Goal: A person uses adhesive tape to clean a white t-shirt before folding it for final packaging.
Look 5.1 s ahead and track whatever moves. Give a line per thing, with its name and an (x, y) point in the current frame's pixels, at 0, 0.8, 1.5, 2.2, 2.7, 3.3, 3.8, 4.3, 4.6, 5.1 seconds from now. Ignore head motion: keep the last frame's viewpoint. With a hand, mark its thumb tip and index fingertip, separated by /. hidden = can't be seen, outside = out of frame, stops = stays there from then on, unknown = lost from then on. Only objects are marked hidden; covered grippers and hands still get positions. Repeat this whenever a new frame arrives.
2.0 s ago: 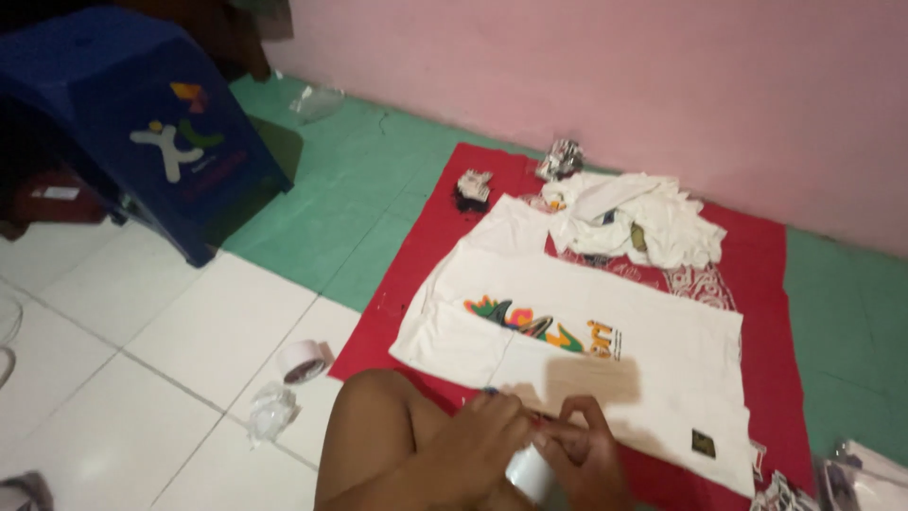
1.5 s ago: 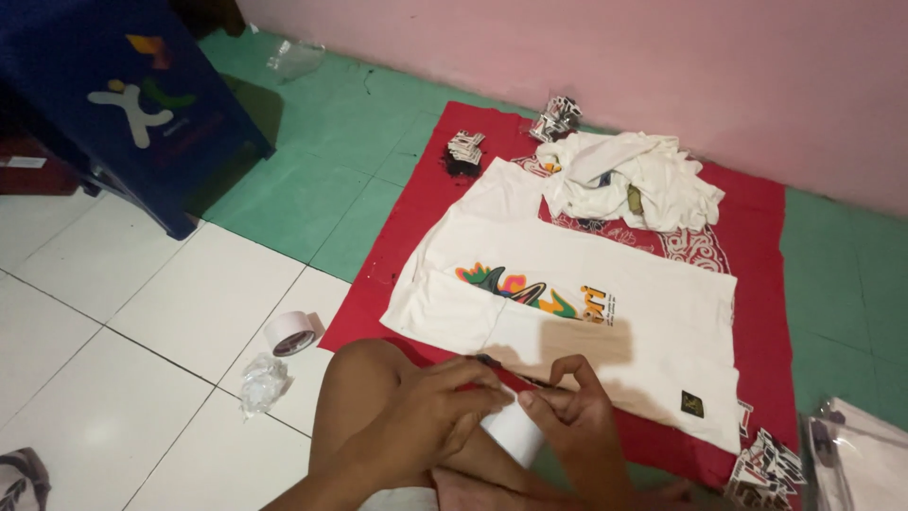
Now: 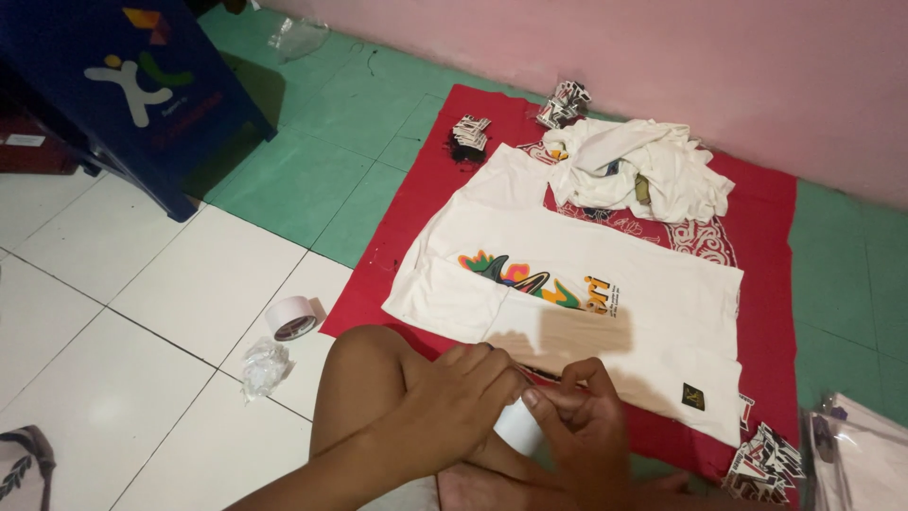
white adhesive tape roll: (522, 419) (529, 398) (524, 419) (522, 406) (516, 410) (521, 399) (517, 404) (517, 393) (513, 397) (520, 386)
left hand: (502, 389)/(510, 392) (509, 400)/(527, 388) (501, 397)/(500, 402) (484, 381)/(508, 397) (464, 390)/(490, 387) (479, 383)/(513, 353) (462, 392)/(494, 399) (461, 388)/(489, 388) (467, 373)/(482, 393) (475, 375)/(501, 363)
right hand: (531, 393)/(556, 397) (560, 394)/(589, 414) (541, 399)/(567, 409) (554, 400)/(585, 428) (517, 437)/(540, 407) (527, 429)/(554, 396) (519, 450)/(548, 411) (522, 416)/(547, 392) (526, 422)/(549, 398) (526, 414)/(552, 389)

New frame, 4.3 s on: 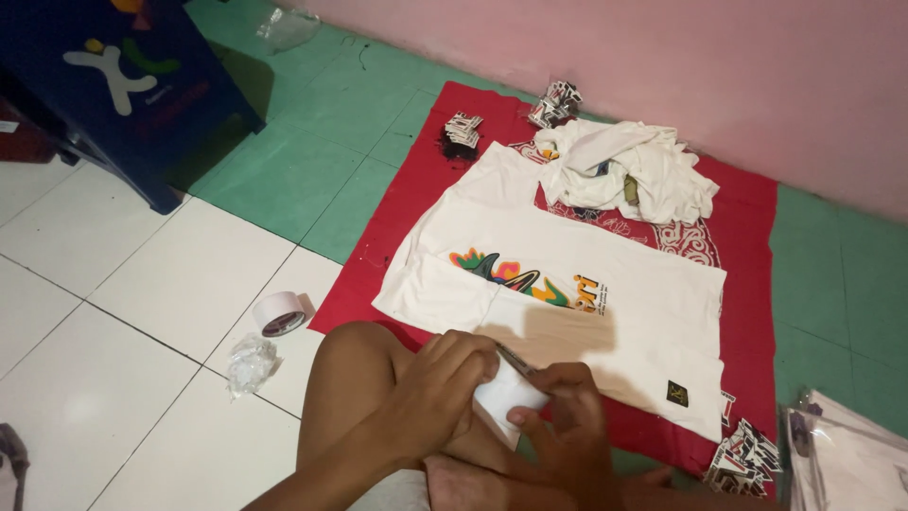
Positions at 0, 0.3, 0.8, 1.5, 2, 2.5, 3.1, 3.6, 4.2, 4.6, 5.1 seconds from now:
white adhesive tape roll: (508, 389) (504, 393) (511, 382) (501, 387) (524, 386) (517, 394) (515, 391) (532, 391) (542, 395) (524, 393) (486, 394)
left hand: (453, 383)/(481, 384) (460, 369)/(473, 389) (467, 371)/(493, 359) (423, 385)/(469, 374) (487, 378)/(509, 349) (467, 368)/(493, 378) (452, 378)/(476, 385) (475, 373)/(503, 359) (507, 397)/(514, 357) (504, 413)/(504, 371) (464, 388)/(475, 385)
right hand: (513, 412)/(537, 388) (516, 417)/(539, 394) (517, 409)/(542, 384) (509, 410)/(535, 390) (547, 420)/(576, 401) (538, 432)/(577, 420) (540, 417)/(574, 404) (565, 420)/(573, 394) (575, 414)/(598, 399) (549, 439)/(548, 372) (505, 431)/(502, 399)

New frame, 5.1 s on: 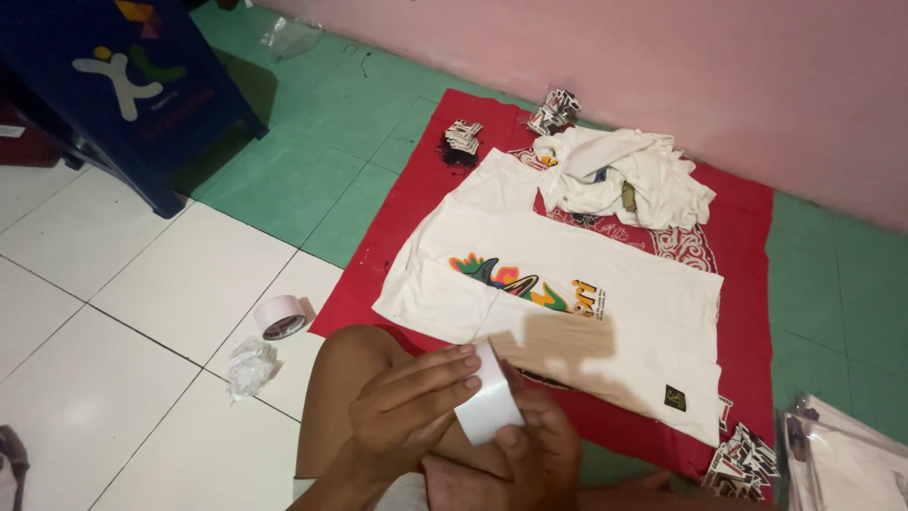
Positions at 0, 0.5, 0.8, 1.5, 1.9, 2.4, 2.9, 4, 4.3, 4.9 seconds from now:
white adhesive tape roll: (487, 395) (482, 399) (485, 398) (564, 414) hidden hidden hidden hidden (572, 425) (572, 425)
white adhesive tape roll with purple-printed core: (281, 317) (281, 317) (281, 317) (289, 306) (455, 344) (563, 363) (516, 370) (520, 368) (520, 389) (505, 376)
left hand: (466, 387)/(477, 385) (452, 408)/(455, 378) (459, 394)/(465, 383) (274, 315)/(269, 291) (432, 371)/(429, 321) (535, 384)/(519, 299) (459, 359)/(471, 308) (508, 419)/(473, 316) (496, 431)/(492, 338) (462, 383)/(459, 340)
right hand: (505, 432)/(502, 400) (505, 446)/(500, 405) (501, 445)/(498, 417) (568, 449)/(560, 437) (510, 380)/(516, 303) (581, 401)/(576, 318) (523, 416)/(547, 344) (550, 399)/(554, 372) (543, 428)/(553, 350) (535, 409)/(552, 360)

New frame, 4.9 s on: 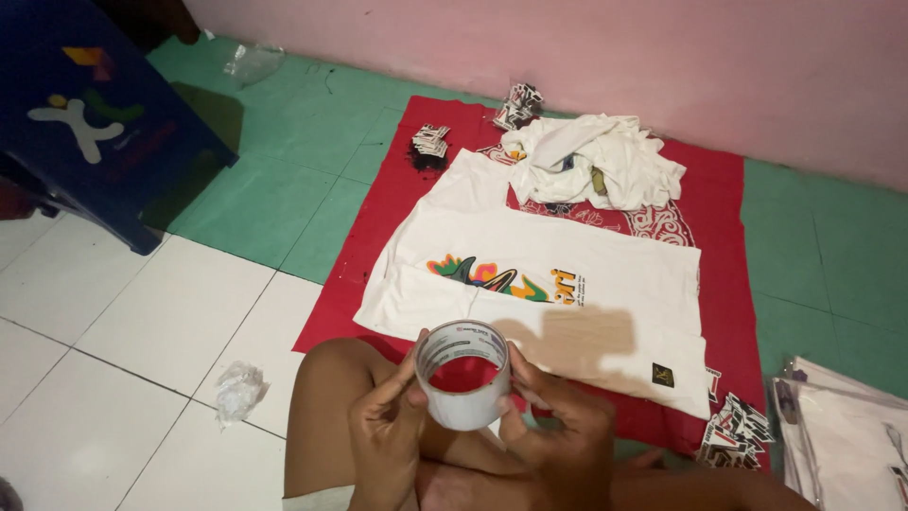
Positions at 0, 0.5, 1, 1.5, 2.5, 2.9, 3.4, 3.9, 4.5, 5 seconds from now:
white adhesive tape roll with purple-printed core: (463, 373) (472, 371) (478, 372) (469, 358) (466, 435) (466, 451) (478, 465) (496, 468) (527, 447) (531, 379)
left hand: (425, 385)/(425, 342) (425, 391)/(436, 367) (449, 391)/(440, 358) (477, 399)/(433, 323) (436, 458)/(443, 394) (395, 472)/(474, 404) (421, 465)/(504, 419) (445, 505)/(533, 394) (485, 437)/(510, 387) (469, 293)/(490, 345)
right hand: (505, 403)/(515, 352) (489, 414)/(521, 346) (508, 408)/(521, 350) (507, 396)/(522, 357) (512, 466)/(526, 424) (498, 469)/(518, 424) (509, 478)/(522, 436) (547, 500)/(535, 443) (537, 399)/(568, 425) (535, 426)/(572, 338)

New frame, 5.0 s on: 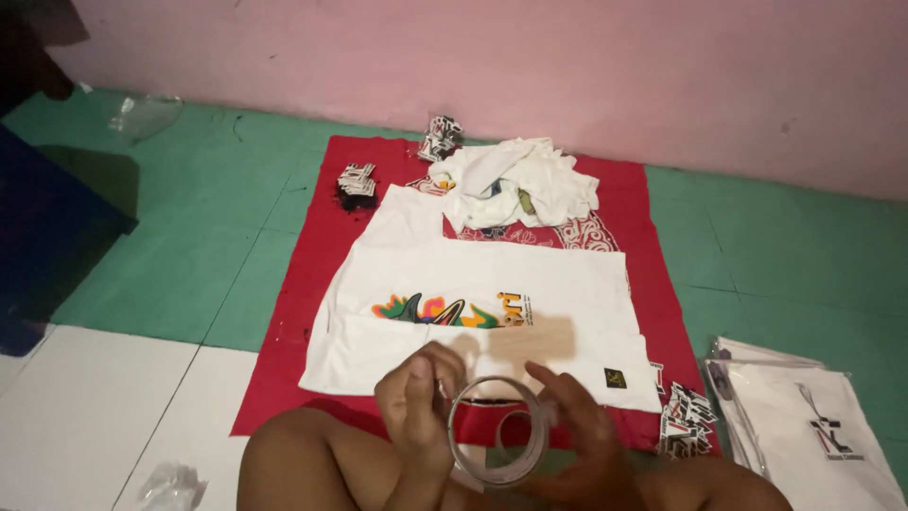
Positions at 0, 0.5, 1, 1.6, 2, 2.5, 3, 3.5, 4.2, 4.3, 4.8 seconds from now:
white adhesive tape roll with purple-printed core: (498, 430) (499, 433) (482, 469) (462, 458) (455, 454) (451, 455) (489, 412) (430, 435) (493, 461) (493, 433) (493, 456)
left hand: (421, 356)/(452, 404) (449, 398)/(491, 380) (425, 419)/(470, 413) (386, 407)/(436, 410) (371, 429)/(427, 407) (352, 428)/(417, 417) (473, 401)/(484, 354) (353, 435)/(422, 377) (424, 414)/(474, 392) (424, 410)/(470, 375) (413, 430)/(469, 390)
right hand: (510, 475)/(530, 374) (466, 399)/(489, 377) (532, 476)/(483, 418) (492, 507)/(494, 416) (496, 505)/(485, 411) outside/(499, 408) (504, 443)/(517, 378) (450, 496)/(471, 401) outside/(547, 405) (541, 489)/(531, 413) (545, 493)/(499, 462)

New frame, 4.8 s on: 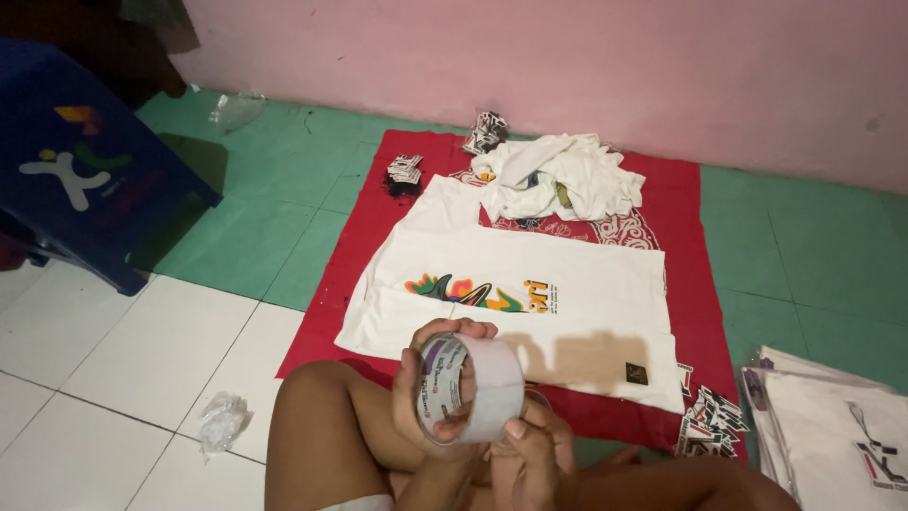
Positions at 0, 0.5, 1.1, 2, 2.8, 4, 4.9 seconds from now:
white adhesive tape roll with purple-printed core: (470, 389) (473, 383) (472, 384) (495, 398) (485, 417) (481, 429) (483, 430)
left hand: (402, 357)/(454, 329) (410, 364)/(458, 326) (469, 388)/(477, 342) (463, 403)/(495, 348) (473, 422)/(493, 365) (491, 434)/(508, 364) (462, 407)/(495, 376)
right hand: (513, 427)/(478, 399) (508, 420)/(482, 382) (497, 429)/(491, 363) (514, 427)/(496, 391) (504, 448)/(485, 402) (481, 448)/(503, 455) (486, 452)/(532, 461)

